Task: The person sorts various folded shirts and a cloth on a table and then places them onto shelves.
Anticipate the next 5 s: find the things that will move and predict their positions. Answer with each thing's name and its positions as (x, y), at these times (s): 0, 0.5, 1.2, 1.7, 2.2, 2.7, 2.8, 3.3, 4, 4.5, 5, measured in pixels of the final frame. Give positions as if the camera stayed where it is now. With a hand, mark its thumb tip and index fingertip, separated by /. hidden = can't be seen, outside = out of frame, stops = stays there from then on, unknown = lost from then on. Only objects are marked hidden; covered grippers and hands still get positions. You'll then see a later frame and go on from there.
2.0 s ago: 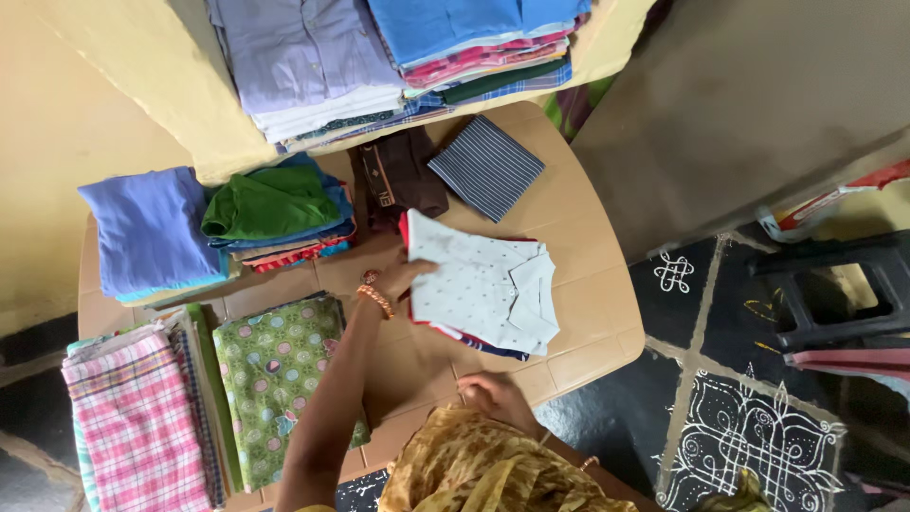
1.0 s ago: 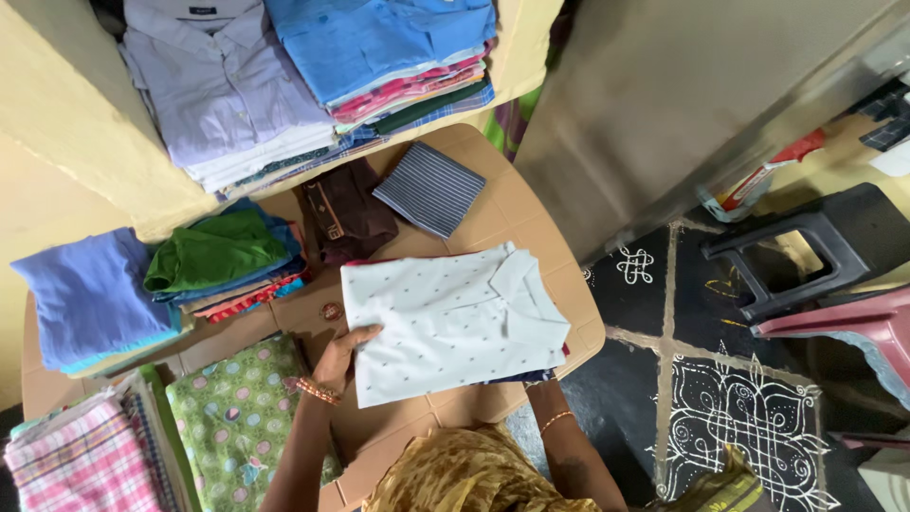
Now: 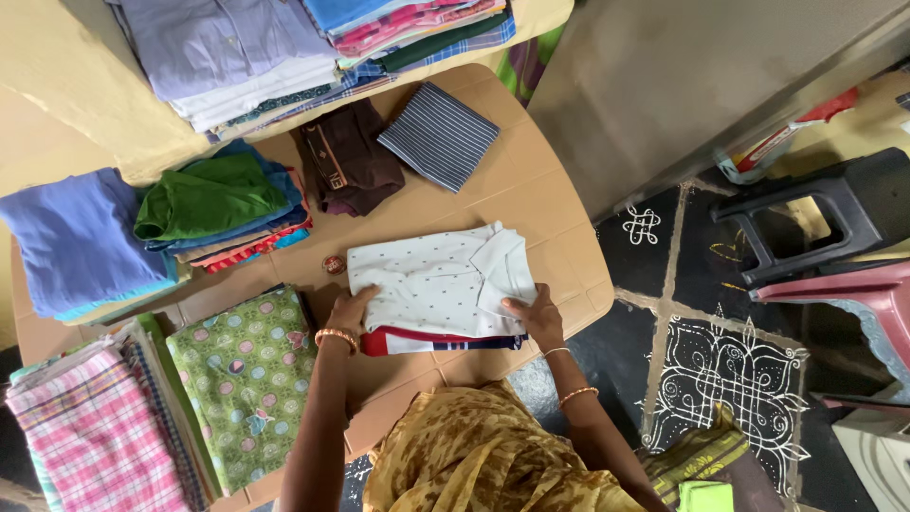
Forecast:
stack of folded shirts with white patterned polo on top: (438, 289) (441, 284) (440, 278) (435, 299) (440, 299) (446, 291) (444, 288) (447, 308) stops
left hand: (376, 287)/(376, 290) (372, 277)/(378, 282) (374, 257)/(376, 264) (362, 302)/(345, 300) (367, 296)/(360, 299) (381, 263)/(385, 258) (385, 259)/(388, 254) (370, 309)/(361, 299) (381, 291)/(366, 291) (373, 283)/(356, 279) (384, 287)/(384, 286)
right hand: (503, 302)/(535, 287) (512, 292)/(544, 271) (522, 316)/(507, 285) (510, 341)/(490, 316) (492, 363)/(490, 322) (479, 345)/(480, 308) (497, 342)/(484, 307) (523, 354)/(498, 322) (519, 351)/(496, 320) (517, 358)/(495, 324) (500, 365)/(493, 326)

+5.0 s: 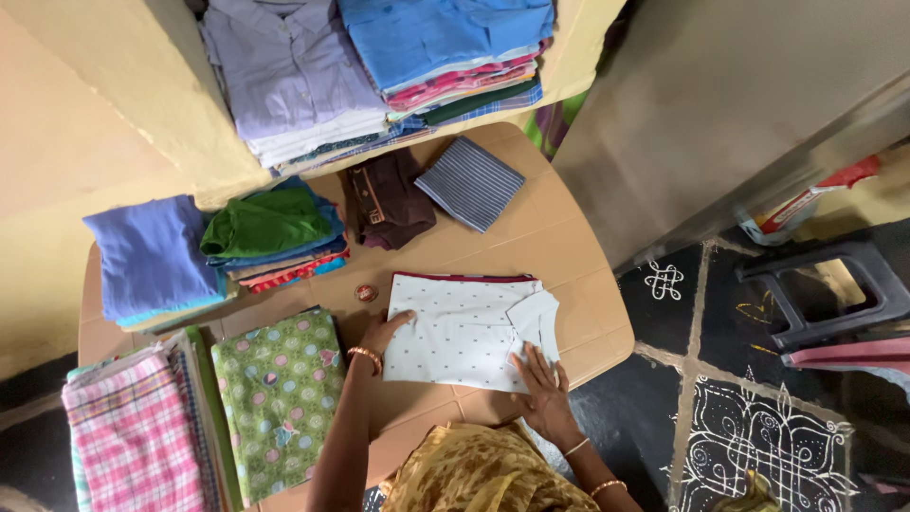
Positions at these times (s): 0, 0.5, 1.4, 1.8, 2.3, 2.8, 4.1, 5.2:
stack of folded shirts with white patterned polo on top: (469, 331) (483, 332) (459, 343) (467, 295) outside outside stops
left hand: (411, 313)/(410, 313) (430, 306)/(435, 305) (396, 372)/(401, 368) (400, 312)/(398, 306) (364, 20)/(346, 25) (384, 41)/(346, 25) (420, 109)/(396, 71) (466, 361)/(433, 323)
right hand: (519, 394)/(512, 355) (452, 394)/(436, 382) (542, 312)/(530, 315) (538, 264)/(525, 254) outside (552, 3)/outside (494, 29)/outside (408, 157)/(394, 132)

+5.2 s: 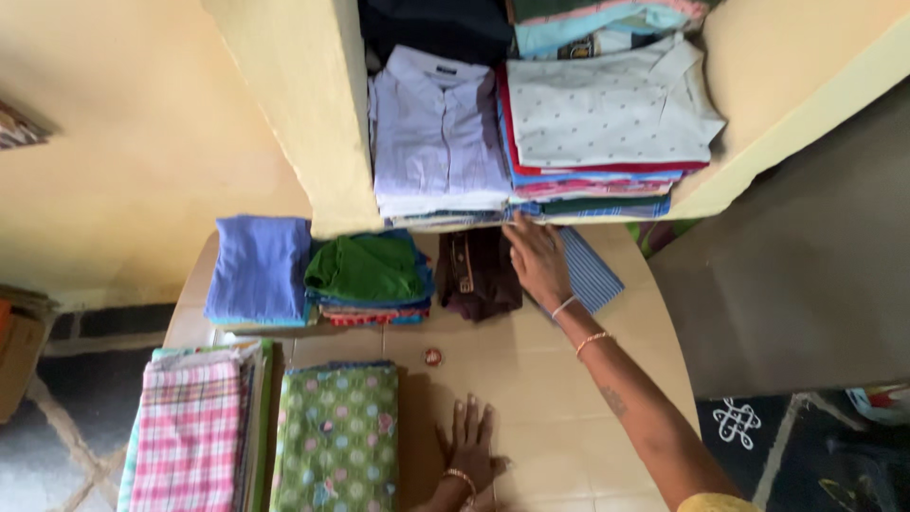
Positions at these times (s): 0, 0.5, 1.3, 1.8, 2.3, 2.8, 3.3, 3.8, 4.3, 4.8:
folded green floral cloth bundle: (338, 441) (338, 441) (338, 441) (338, 455) (344, 449) (367, 438) (475, 438) stops
left hand: (510, 464)/(486, 409) (499, 446)/(485, 405) (359, 447)/(325, 408) (335, 413)/(309, 379) (299, 428)/(282, 410) (322, 443)/(332, 428) (444, 424)/(432, 405) (398, 466)/(412, 450) (438, 370)/(429, 350) (465, 388)/(450, 349)
right hand: (514, 250)/(508, 224) (498, 421)/(496, 385) (369, 482)/(397, 424) (361, 496)/(390, 437) (364, 493)/(390, 438) (405, 460)/(430, 425) (505, 462)/(545, 421) (418, 450)/(441, 403) (403, 461)/(433, 402) (401, 501)/(429, 420)

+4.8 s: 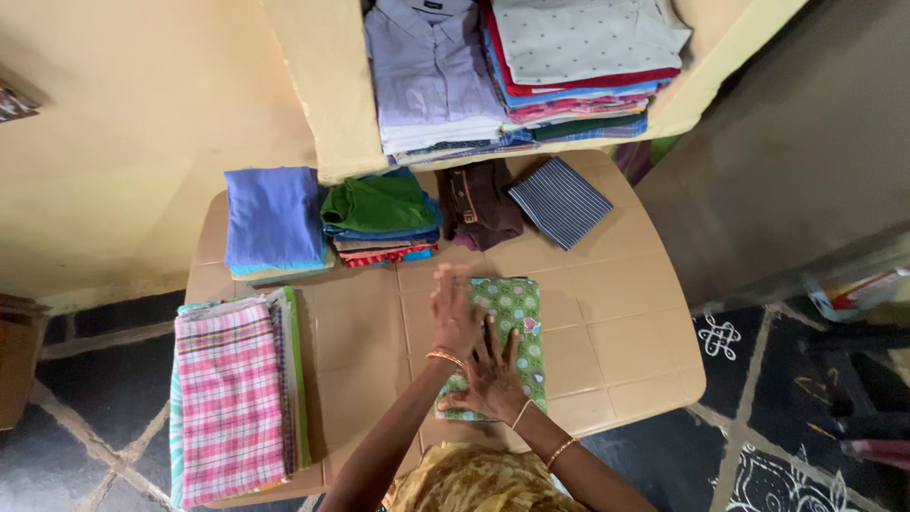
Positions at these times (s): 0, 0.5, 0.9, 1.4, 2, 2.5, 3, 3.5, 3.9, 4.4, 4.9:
folded green floral cloth bundle: (495, 348) (495, 348) (497, 345) (489, 352) (500, 341) (500, 349) (507, 341) (488, 85) (435, 36) (429, 35) (416, 43)
left hand: (482, 300)/(463, 267) (507, 298)/(499, 266) (482, 323)/(446, 291) (455, 344)/(426, 337) (467, 342)/(456, 346) (460, 370)/(456, 371) (477, 363)/(464, 360) (432, 135)/(413, 124) (399, 82)/(378, 68) (463, 35)/outside (453, 28)/outside
right hand: (440, 401)/(455, 326) (448, 397)/(467, 356) (529, 345)/(551, 320) (535, 362)/(531, 346) (550, 347)/(536, 352) (555, 357)/(539, 360) (556, 353)/(541, 357) (554, 124)/(532, 116) (476, 52)/(470, 58) (478, 47)/(463, 59) outside/(453, 23)

